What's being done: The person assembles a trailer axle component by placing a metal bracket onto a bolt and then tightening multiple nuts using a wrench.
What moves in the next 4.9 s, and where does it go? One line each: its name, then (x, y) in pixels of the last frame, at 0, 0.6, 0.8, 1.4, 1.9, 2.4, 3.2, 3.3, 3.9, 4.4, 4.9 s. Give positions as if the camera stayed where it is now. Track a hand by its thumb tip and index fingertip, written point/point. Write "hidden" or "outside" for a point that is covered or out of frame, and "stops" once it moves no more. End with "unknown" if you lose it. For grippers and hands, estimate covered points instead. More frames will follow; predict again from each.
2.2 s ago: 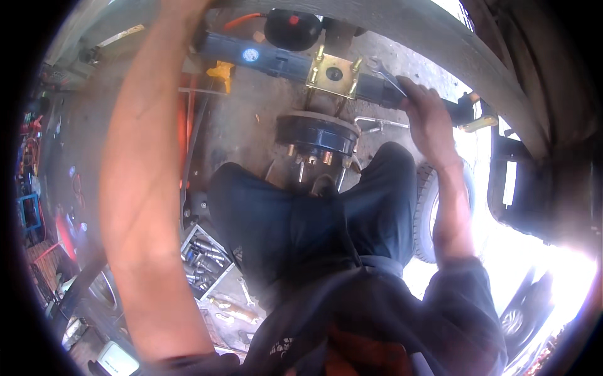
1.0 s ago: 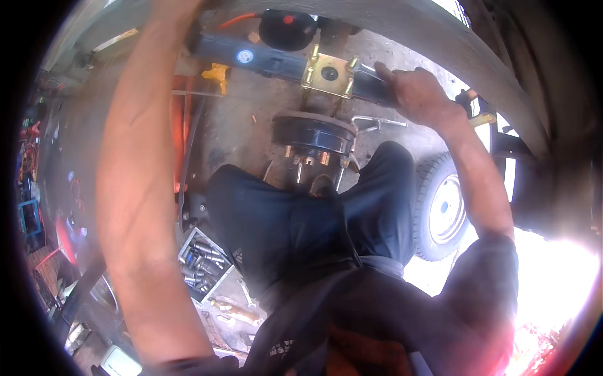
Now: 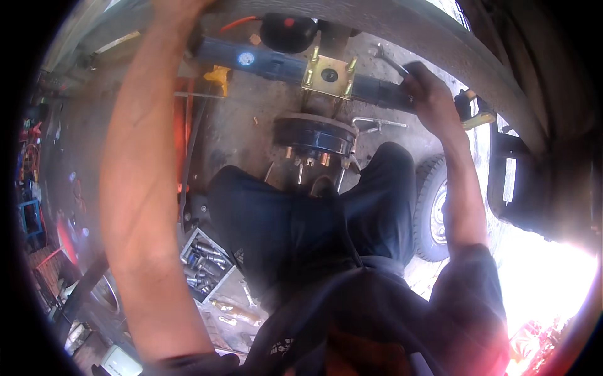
silver open-end wrench: (403, 71) (388, 66) (386, 63) (360, 48) (377, 61) (363, 94) (383, 57) (377, 57) (376, 55) (368, 89) (369, 92)
right hand: (410, 76)/(406, 67) (390, 59)/(391, 60) (382, 56)/(383, 51) (344, 27)/(356, 30) (362, 45)/(371, 49) (364, 101)/(372, 97) (396, 58)/(380, 47) (389, 59)/(374, 46) (376, 53)/(368, 47) (368, 102)/(371, 90) (376, 97)/(375, 82)

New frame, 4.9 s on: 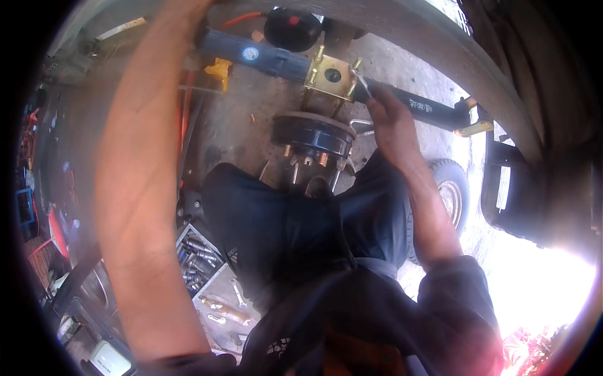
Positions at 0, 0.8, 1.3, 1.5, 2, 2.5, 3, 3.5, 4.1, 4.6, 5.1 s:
silver open-end wrench: (368, 92) (382, 75) (392, 87) (388, 74) (354, 92) (385, 74) (358, 91) (386, 69) (394, 90) (387, 72) (361, 92)
right hand: (375, 97)/(374, 82) (389, 86)/(380, 70) (398, 96)/(392, 76) (399, 81)/(386, 66) (359, 103)/(360, 87) (395, 82)/(385, 63) (366, 101)/(365, 85) (389, 79)/(380, 59) (398, 101)/(396, 79) (395, 76)/(380, 63) (365, 101)/(365, 87)

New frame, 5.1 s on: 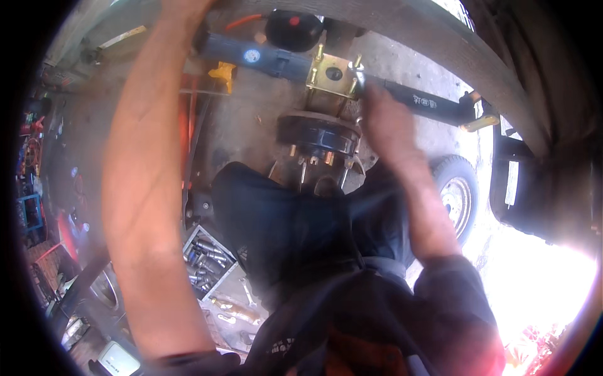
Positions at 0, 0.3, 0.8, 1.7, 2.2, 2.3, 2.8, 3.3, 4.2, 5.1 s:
silver open-end wrench: (365, 91) (371, 92) (388, 111) (322, 113) (315, 111) (313, 105) (321, 133) (364, 123) (333, 135) (277, 89)
left hand: outside outside outside outside (302, 119)/(293, 106) (308, 125)/(303, 112) (330, 142)/(327, 145) (374, 125)/(381, 129) (336, 140)/(340, 146) (286, 92)/(283, 103)
right hand: (370, 100)/(369, 86) (374, 101)/(375, 86) (399, 123)/(393, 101) (314, 104)/(309, 110) (315, 95)/(301, 117) (314, 98)/(303, 120) (356, 99)/(369, 70) (352, 98)/(371, 72) (351, 102)/(375, 76) (352, 103)/(379, 77)

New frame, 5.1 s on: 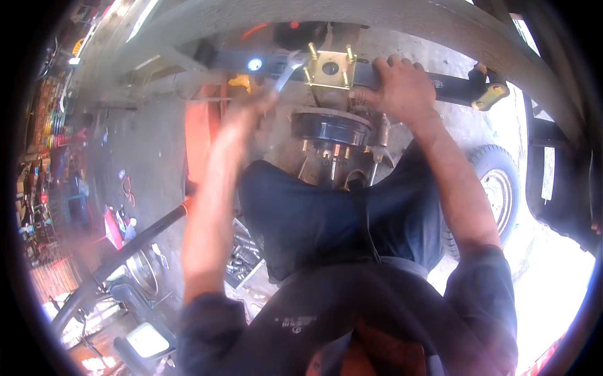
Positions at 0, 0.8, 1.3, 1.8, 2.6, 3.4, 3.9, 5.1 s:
silver open-end wrench: (277, 90) (359, 117) (376, 102) (371, 116) (306, 94) (368, 116) (314, 101) (337, 107)
left hand: (284, 91)/(286, 101) (382, 119)/(388, 121) (384, 92)/(393, 92) (382, 111)/(389, 115) (309, 95)/(299, 101) (376, 109)/(387, 113) (333, 104)/(329, 114) (358, 100)/(354, 109)
right hand: (356, 93)/(384, 64) (362, 90)/(381, 63) (373, 87)/(386, 67) (363, 92)/(383, 64) (359, 83)/(375, 59) (368, 68)/(377, 63) stops

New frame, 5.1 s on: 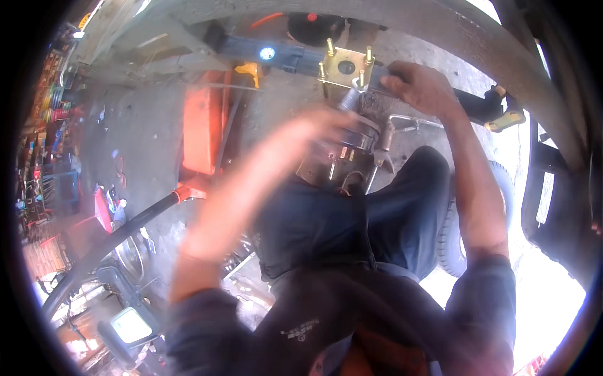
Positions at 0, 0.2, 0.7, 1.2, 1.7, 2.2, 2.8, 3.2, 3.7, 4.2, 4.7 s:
silver open-end wrench: (346, 109) (323, 96) (365, 120) (318, 87) (342, 121) (366, 122) (322, 97) (327, 128) (360, 117) (300, 114) (357, 111)
brass-colored hex nut: (362, 86) (357, 85) (358, 87) (355, 84) (356, 86) (357, 87) (356, 84) (354, 83) (355, 84) (355, 87) (352, 77)
left hand: (368, 104)/(362, 112) (331, 98)/(321, 108) (366, 113)/(377, 122) (335, 91)/(320, 96) (348, 113)/(356, 126) (371, 113)/(382, 121) (345, 99)/(335, 108) (332, 117)/(338, 128) (361, 106)/(369, 113) (314, 103)/(314, 112) (363, 100)/(369, 111)
right hand: (385, 77)/(394, 69) (381, 75)/(391, 71) (380, 74)/(391, 70) (380, 72)/(390, 67) (377, 73)/(389, 69) (379, 74)/(390, 65) (384, 75)/(392, 69) (379, 75)/(389, 67) (378, 76)/(389, 66) (383, 74)/(392, 67) (378, 67)/(388, 58)

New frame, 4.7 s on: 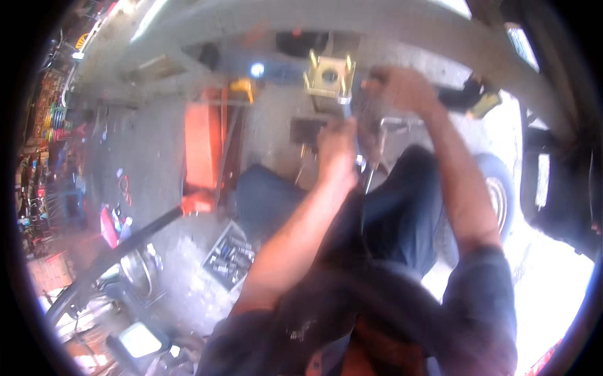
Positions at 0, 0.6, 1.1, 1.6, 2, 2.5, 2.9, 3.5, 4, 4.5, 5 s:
silver open-end wrench: (350, 127) (320, 105) (351, 137) (320, 116) (313, 135) (354, 136) (340, 134) (317, 136) (339, 132) (308, 111) (320, 129)
brass-colored hex nut: (344, 96) (353, 105) (347, 105) stops
left hand: (353, 117)/(360, 126) (321, 106)/(319, 103) (358, 129)/(362, 129) (330, 113)/(325, 118) (317, 134)/(321, 135) (358, 130)/(365, 134) (343, 125)/(349, 131) (320, 131)/(325, 135) (341, 123)/(349, 130) (313, 112)/(308, 116) (324, 118)/(330, 124)
right hand: (366, 86)/(376, 76) (367, 97)/(378, 81) (364, 98)/(376, 83) (364, 95)/(376, 83) (364, 96)/(378, 83) (363, 95)/(375, 80) (364, 97)/(376, 84) (364, 92)/(376, 80) (363, 92)/(376, 80) (361, 101)/(378, 81) (360, 100)/(380, 82)

